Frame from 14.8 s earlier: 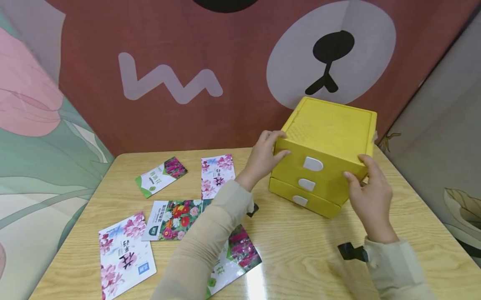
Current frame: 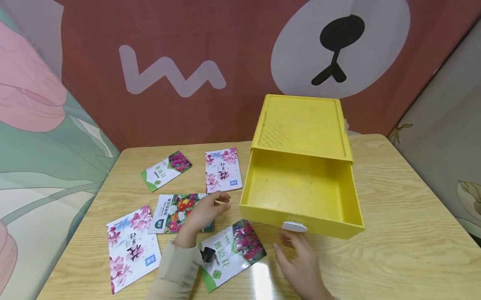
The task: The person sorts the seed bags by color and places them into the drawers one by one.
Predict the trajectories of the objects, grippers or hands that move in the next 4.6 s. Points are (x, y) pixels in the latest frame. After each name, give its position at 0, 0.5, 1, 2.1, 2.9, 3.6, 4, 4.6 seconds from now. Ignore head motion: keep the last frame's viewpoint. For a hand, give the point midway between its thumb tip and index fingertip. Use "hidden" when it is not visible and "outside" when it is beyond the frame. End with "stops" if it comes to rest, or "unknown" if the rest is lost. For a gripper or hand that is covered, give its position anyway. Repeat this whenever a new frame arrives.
large green and white lupine seed bag: (230, 253) (230, 253) (230, 253) (230, 253) (231, 251) (233, 258) (235, 259) (239, 259)
left hand: (233, 202) (228, 215) (221, 224) (204, 236) (204, 241) (205, 242) (206, 247) (210, 241)
right hand: (278, 240) (273, 239) (269, 238) (263, 236) (256, 237) (255, 240) (257, 237) (262, 239)

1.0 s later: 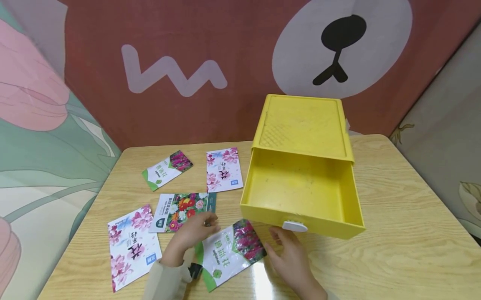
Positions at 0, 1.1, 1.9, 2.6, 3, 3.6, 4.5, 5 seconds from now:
large green and white lupine seed bag: (230, 253) (230, 253) (230, 251) (233, 258) (235, 258) (238, 258) (240, 252) (246, 248)
left hand: (222, 224) (205, 236) (204, 241) (206, 242) (207, 246) (211, 241) (209, 235) (210, 232)
right hand: (269, 238) (263, 236) (256, 237) (255, 239) (257, 236) (262, 238) (270, 249) (283, 248)

